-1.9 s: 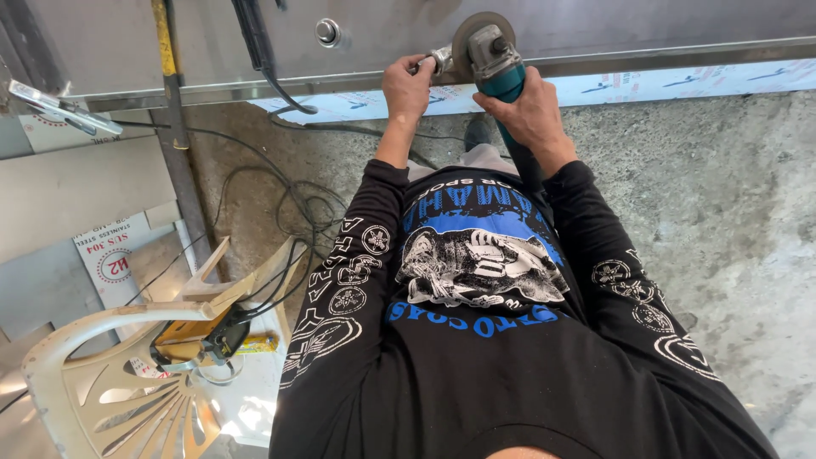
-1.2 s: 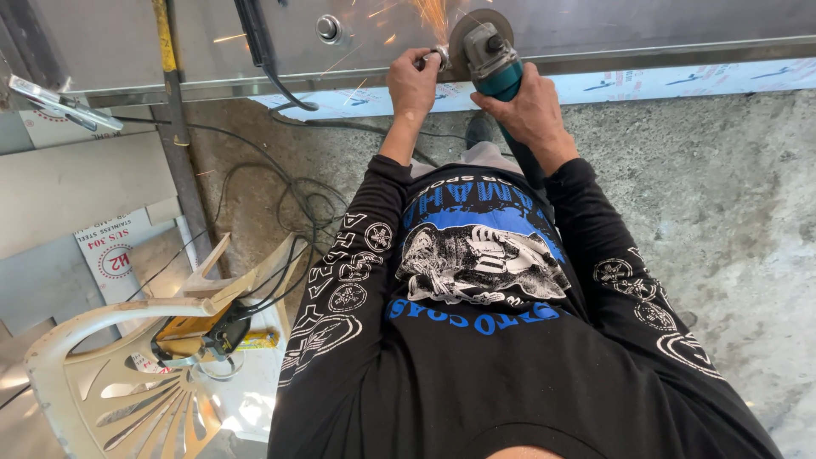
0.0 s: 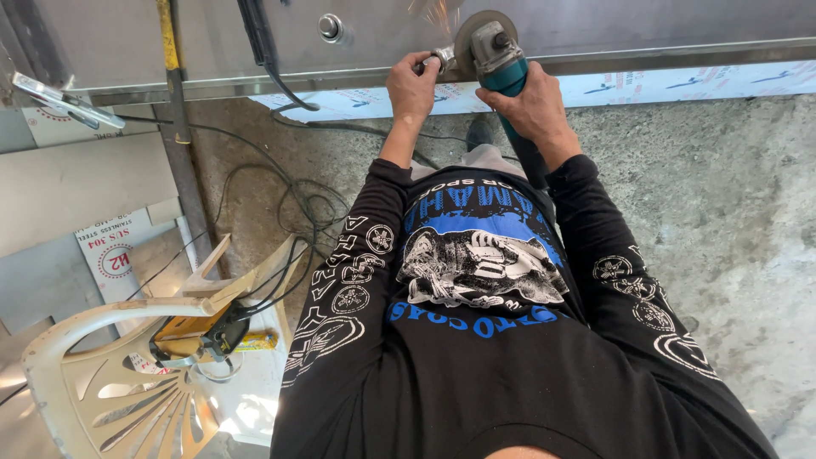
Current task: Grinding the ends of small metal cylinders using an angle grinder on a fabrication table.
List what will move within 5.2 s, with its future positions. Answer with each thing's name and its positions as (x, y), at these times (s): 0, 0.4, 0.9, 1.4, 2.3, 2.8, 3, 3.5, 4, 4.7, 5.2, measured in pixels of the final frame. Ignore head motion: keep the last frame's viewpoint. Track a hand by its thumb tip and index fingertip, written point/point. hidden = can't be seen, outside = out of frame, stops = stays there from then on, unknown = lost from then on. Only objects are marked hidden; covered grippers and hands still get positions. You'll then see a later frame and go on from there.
right hand: (479, 94)/(515, 79) (478, 96)/(515, 82) (478, 101)/(519, 88) (476, 104)/(518, 90) (480, 100)/(521, 87) (486, 97)/(515, 89) (480, 99)/(504, 91) (479, 99)/(496, 89) (479, 97)/(494, 92) (480, 93)/(498, 86) (482, 93)/(501, 83)

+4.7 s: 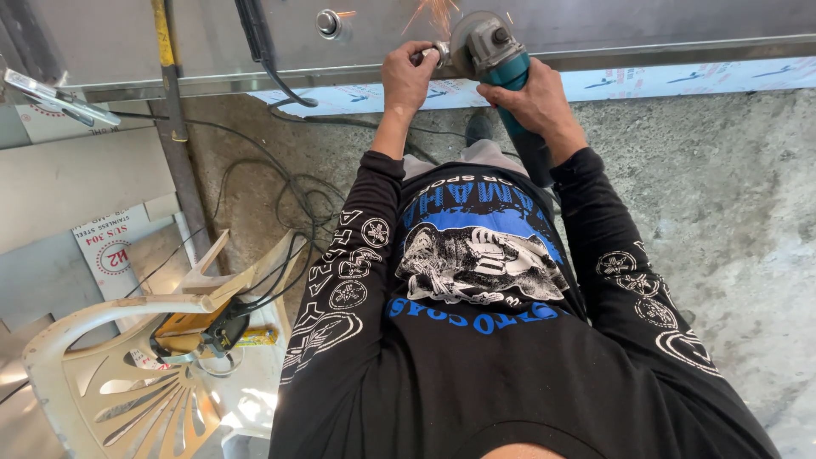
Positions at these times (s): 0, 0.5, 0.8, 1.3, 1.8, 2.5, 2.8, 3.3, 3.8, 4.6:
left hand: (436, 51)/(429, 44) (437, 53)/(431, 47) (429, 49)/(429, 52) (427, 47)/(430, 57) (432, 44)/(429, 52) (436, 40)/(427, 44) (436, 43)/(428, 45) (437, 40)/(429, 42) (432, 57)/(427, 58) (448, 74)/(432, 69)
right hand: (482, 90)/(500, 83) (483, 90)/(503, 80) (487, 89)/(502, 86) (493, 86)/(510, 87) (480, 79)/(503, 76) (480, 82)/(513, 70) (480, 86)/(510, 76) (480, 88)/(503, 74) (488, 82)/(518, 74) (482, 85)/(522, 73)

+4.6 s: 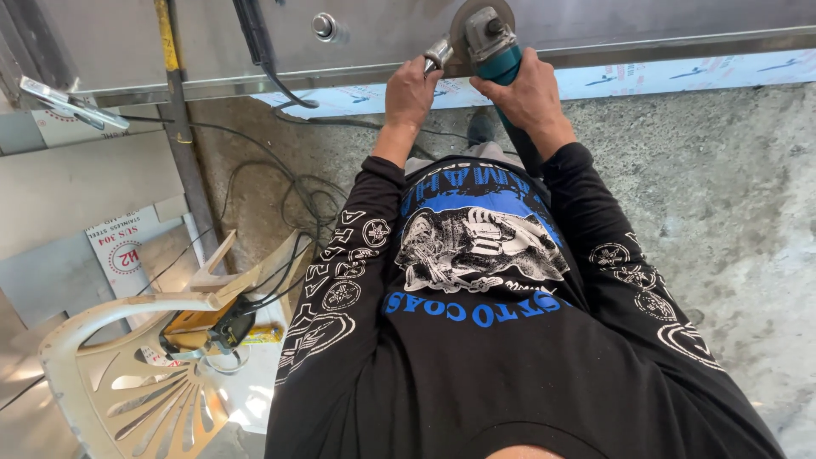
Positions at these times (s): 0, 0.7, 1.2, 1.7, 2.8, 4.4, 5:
teal angle grinder: (498, 64) (482, 70) (480, 68) (483, 63) (480, 62) (485, 55) (484, 56)
right hand: (473, 83)/(514, 71) (458, 91)/(500, 72) (460, 91)/(502, 70) (461, 88)/(504, 67) (459, 88)/(501, 65) (461, 81)/(506, 63) (462, 78)/(504, 63)

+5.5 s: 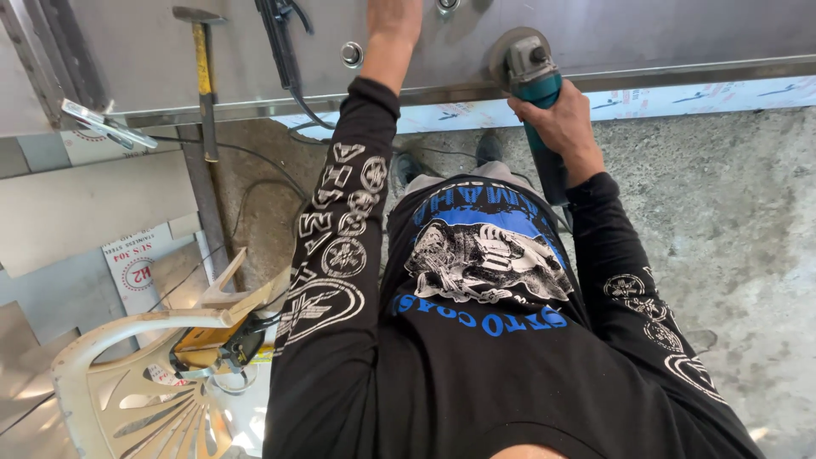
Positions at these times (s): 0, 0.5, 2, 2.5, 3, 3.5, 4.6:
teal angle grinder: (538, 89) (552, 96) (581, 92) (574, 98) (571, 102) (568, 102) (462, 98)
small steel cylinder: (427, 49) (403, 6) stops
small steel cylinder: (352, 54) (352, 54) (521, 83) (520, 91) (520, 96) (522, 107) (405, 91)
right hand: (510, 101)/(530, 102) (527, 107)/(536, 113) (556, 110)/(596, 99) (551, 119)/(592, 101) (549, 121)/(591, 103) (551, 121)/(591, 104) (442, 118)/(474, 104)

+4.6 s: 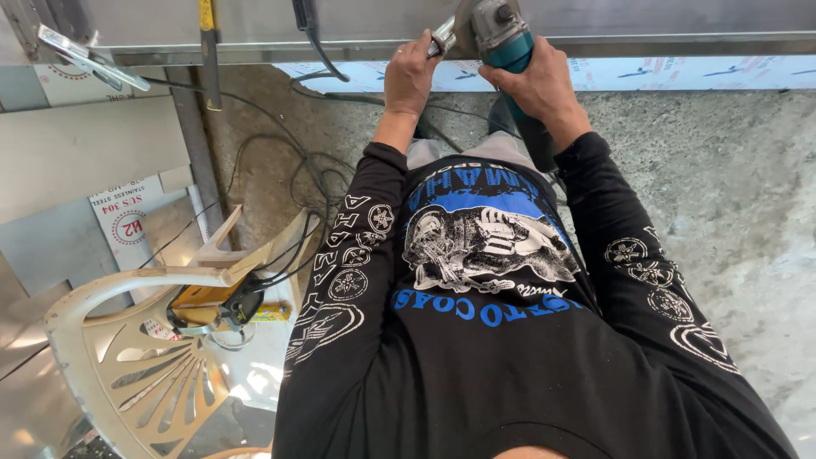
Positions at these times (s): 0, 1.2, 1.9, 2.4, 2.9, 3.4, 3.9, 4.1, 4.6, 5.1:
teal angle grinder: (509, 51) (501, 49) (506, 38) (499, 41) (502, 38) (497, 41) (496, 40) (505, 35) stops
left hand: (438, 58)/(428, 30) (441, 57)/(429, 30) (448, 57)/(431, 31) (448, 58)/(433, 45) (446, 55)/(431, 38) (447, 54)/(431, 47) (447, 56)/(433, 47) (446, 53)/(431, 44) (445, 46)/(426, 22) (445, 43)/(427, 21)

